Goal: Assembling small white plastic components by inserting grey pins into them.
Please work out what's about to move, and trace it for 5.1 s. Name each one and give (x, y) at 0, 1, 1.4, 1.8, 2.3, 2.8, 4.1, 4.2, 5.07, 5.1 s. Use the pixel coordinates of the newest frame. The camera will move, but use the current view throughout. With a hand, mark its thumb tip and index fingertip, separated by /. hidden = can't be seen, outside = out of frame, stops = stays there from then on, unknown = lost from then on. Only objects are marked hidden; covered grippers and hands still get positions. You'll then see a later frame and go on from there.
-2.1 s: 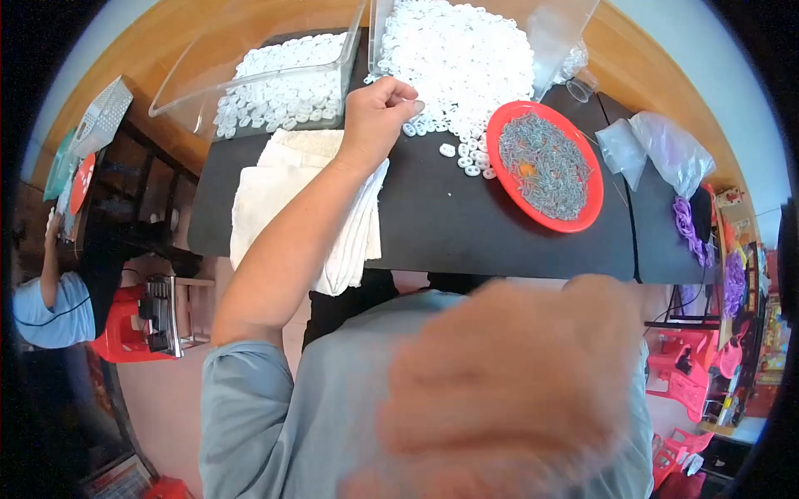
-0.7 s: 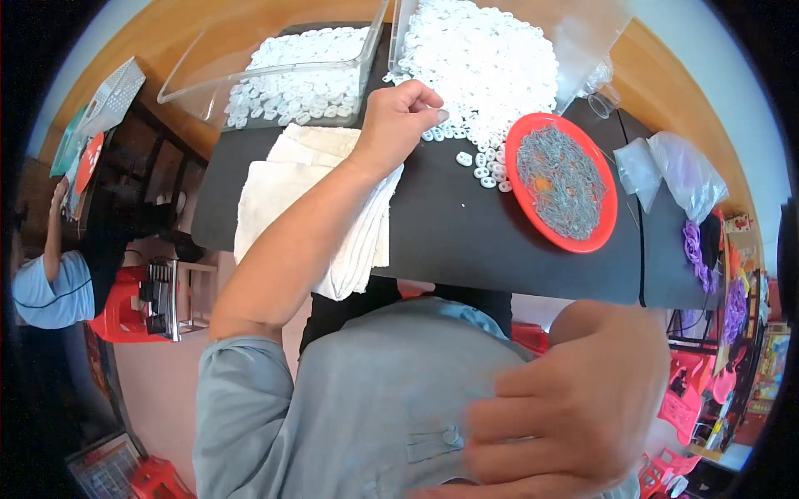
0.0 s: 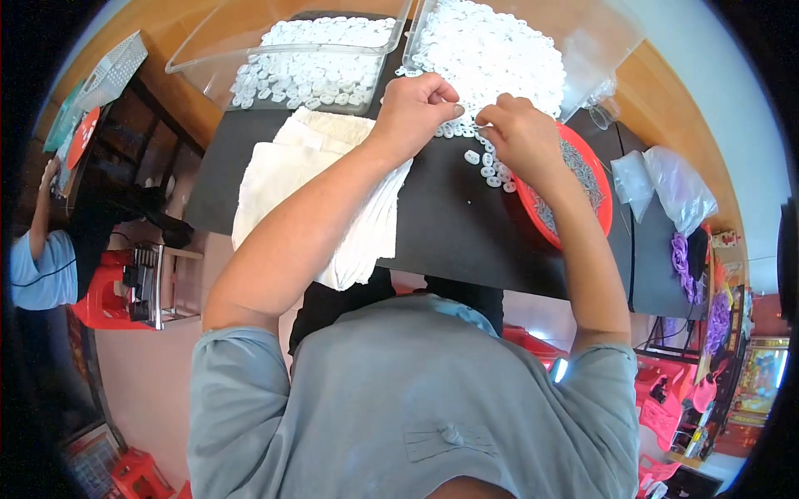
small white plastic insert: (478, 126) (467, 123) (467, 136) (468, 132) (466, 131) (470, 131) (460, 114) stops
small grey pin: hidden hidden hidden hidden hidden (563, 166) (468, 111) stops
left hand: (459, 111)/(452, 105) (463, 105)/(461, 128) (468, 118)/(468, 133) (466, 124)/(468, 128) (465, 127)/(471, 131) (468, 124)/(467, 130) (455, 111)/(456, 115) stops
right hand: (489, 126)/(486, 123) (484, 129)/(482, 121) (485, 145)/(486, 136) (548, 150)/(550, 142) (546, 161)/(549, 159) (568, 172)/(570, 168) (479, 112)/(477, 113) (476, 114)/(473, 114) (474, 115)/(477, 120) (474, 115)/(478, 120)

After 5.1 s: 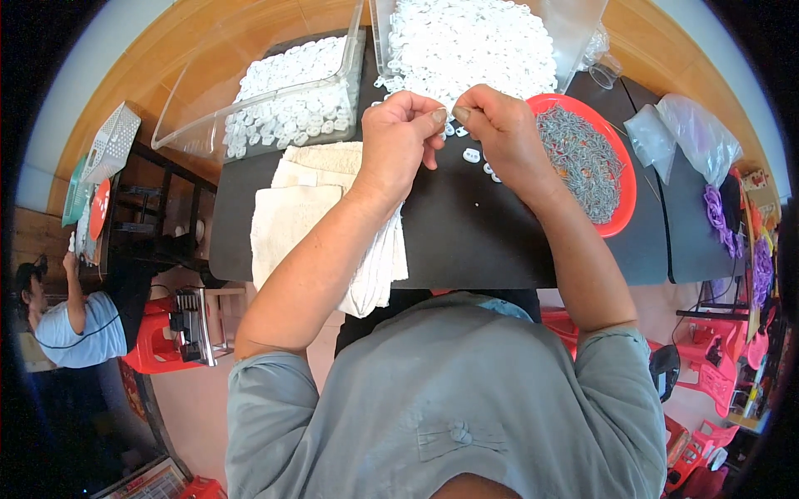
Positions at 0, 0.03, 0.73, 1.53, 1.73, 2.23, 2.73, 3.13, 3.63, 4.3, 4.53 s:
oval white plastic shell: (472, 155) (472, 155) (472, 155) (472, 155) (472, 155) (472, 155) (476, 136) (479, 120) hidden hidden hidden
left hand: (443, 112)/(444, 115) (443, 112)/(444, 115) (437, 109)/(435, 113) (445, 124)/(441, 132) (435, 119)/(433, 127) (421, 96)/(421, 104) (422, 96)/(422, 105) (429, 100)/(429, 109) (420, 100)/(423, 109) stops
right hand: (461, 110)/(466, 114) (461, 110)/(467, 114) (459, 109)/(459, 106) (458, 121)/(457, 121) (452, 117)/(451, 115) (525, 159)/(521, 155) (479, 154)/(481, 149) (485, 110)/(475, 111) outside (483, 127)/(482, 119) (477, 115)/(476, 111)

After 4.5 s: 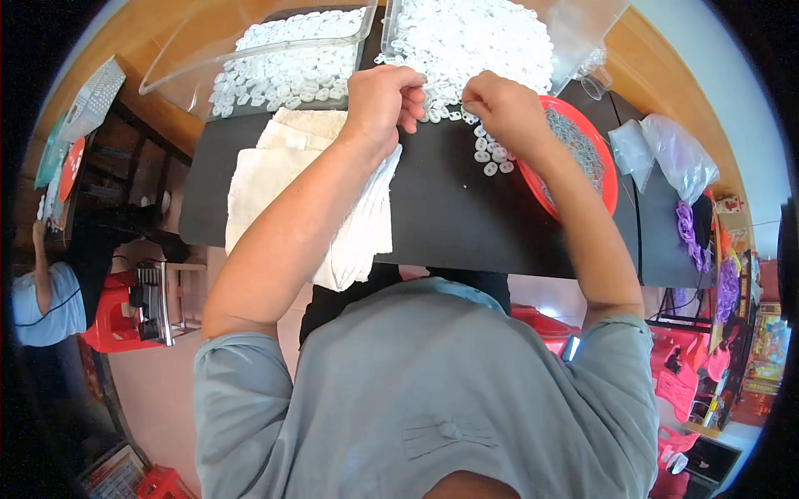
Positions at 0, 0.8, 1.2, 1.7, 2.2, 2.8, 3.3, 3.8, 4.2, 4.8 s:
white two-hole plastic piece: hidden hidden hidden (446, 101) (402, 116) (469, 85) (460, 88) (459, 90) (458, 84) (457, 91)
left hand: (419, 77)/(420, 86) (421, 75)/(422, 84) (422, 74)/(421, 83) (420, 72)/(422, 79) (414, 68)/(421, 76) (427, 77)/(431, 84) (438, 85)/(439, 92) (439, 88)/(438, 95) (453, 89)/(450, 90) (471, 112)/(467, 81)
right hand: (473, 104)/(472, 100) (467, 108)/(464, 103) (460, 106)/(459, 101) (450, 98)/(456, 95) (414, 109)/(414, 112) (477, 80)/(467, 90) (470, 83)/(459, 93) (467, 83)/(459, 94) (472, 80)/(461, 92) (472, 86)/(466, 106)

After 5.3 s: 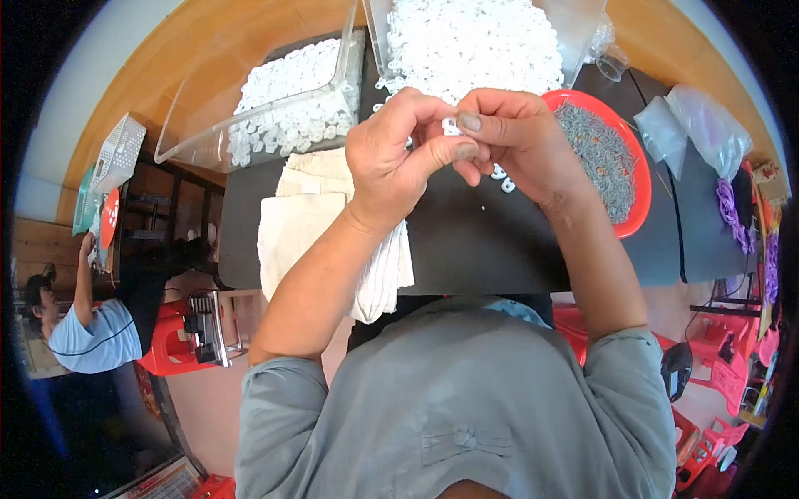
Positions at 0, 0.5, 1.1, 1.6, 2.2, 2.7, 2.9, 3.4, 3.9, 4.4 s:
left hand: (472, 139)/(460, 121) (462, 135)/(448, 126) (465, 130)/(458, 105) (454, 123)/(446, 108) (453, 107)/(429, 84) (425, 95)/(419, 94) (427, 99)/(423, 98) (425, 102)/(423, 100) (431, 106)/(428, 104) (443, 105)/(454, 118)
right hand: (464, 117)/(460, 136) (458, 120)/(450, 137) (469, 98)/(461, 115) (462, 108)/(454, 121) (471, 62)/(467, 80) (455, 72)/(459, 72) (477, 124)/(478, 120) (466, 120)/(468, 117) (469, 128)/(475, 120) (456, 114)/(464, 114)

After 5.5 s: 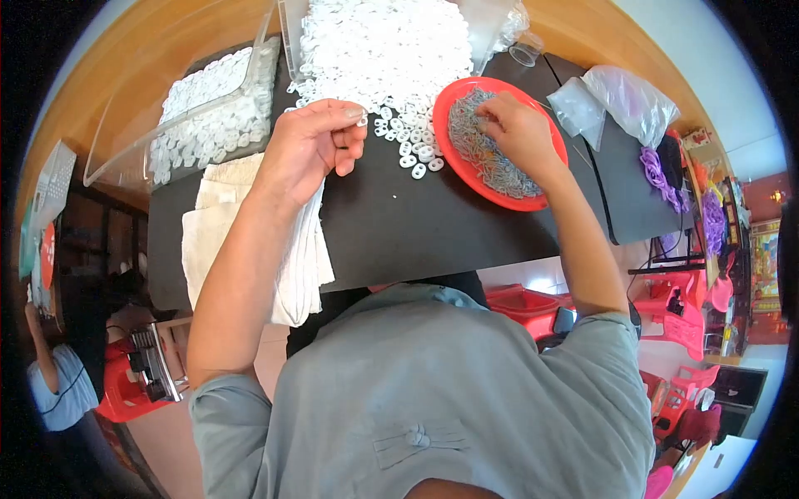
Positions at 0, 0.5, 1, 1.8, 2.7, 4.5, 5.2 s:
small white plastic insert: (362, 120) (364, 116) (366, 119) (351, 106) (354, 110) (359, 115) (363, 117)
small grey pin: hidden hidden (486, 129) (358, 118) (361, 109) (363, 116) (368, 115)
left hand: (355, 111)/(361, 117) (357, 111)/(361, 116) (359, 113)/(363, 118) (343, 99)/(349, 102) (344, 103)/(351, 105) (352, 113)/(355, 120) (361, 116)/(360, 127)
right hand: (489, 122)/(488, 115) (481, 131)/(482, 123) (495, 134)/(496, 126) (371, 118)/(375, 115) (370, 109)/(373, 110) (378, 118)/(375, 111) (379, 111)/(378, 105)

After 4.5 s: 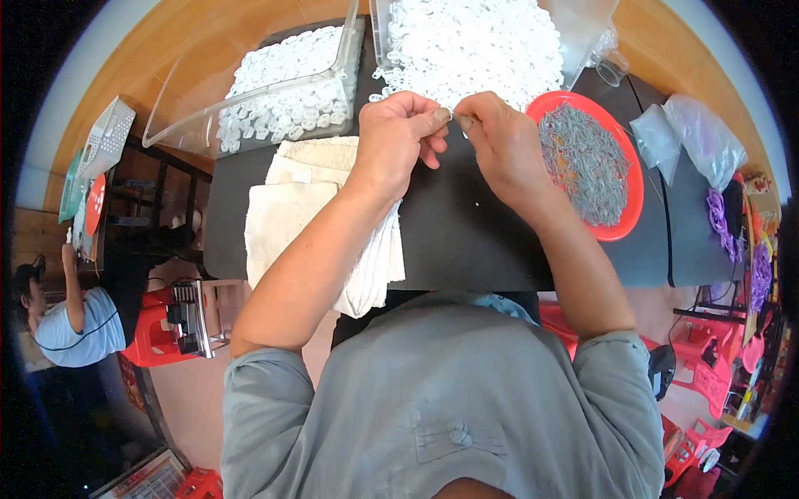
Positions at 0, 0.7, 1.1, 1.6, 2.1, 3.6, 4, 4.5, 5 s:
small white plastic insert: (451, 114) (455, 116) (453, 117) (445, 119) (453, 116) (418, 90) (417, 80) (438, 98) (449, 110)
small grey pin: (454, 115) (460, 115) (459, 117) (453, 119) (458, 116) hidden hidden (464, 94) (453, 109)
oval white plastic shell: hidden hidden hidden hidden hidden (431, 136) (433, 139) (437, 172) (437, 172)
left hand: (444, 111)/(445, 118) (453, 115)/(451, 126) (454, 118)/(450, 127) (451, 122)/(443, 132) (451, 115)/(447, 124) (419, 89)/(418, 101) (413, 77)/(416, 86) (434, 95)/(433, 105) (448, 108)/(444, 121)
right hand: (469, 119)/(467, 112) (471, 112)/(471, 107) (468, 117)/(469, 110) (460, 120)/(460, 114) (469, 118)/(470, 111) (471, 106)/(466, 98) (448, 136)/(447, 131) (469, 101)/(470, 92) (464, 111)/(463, 104)

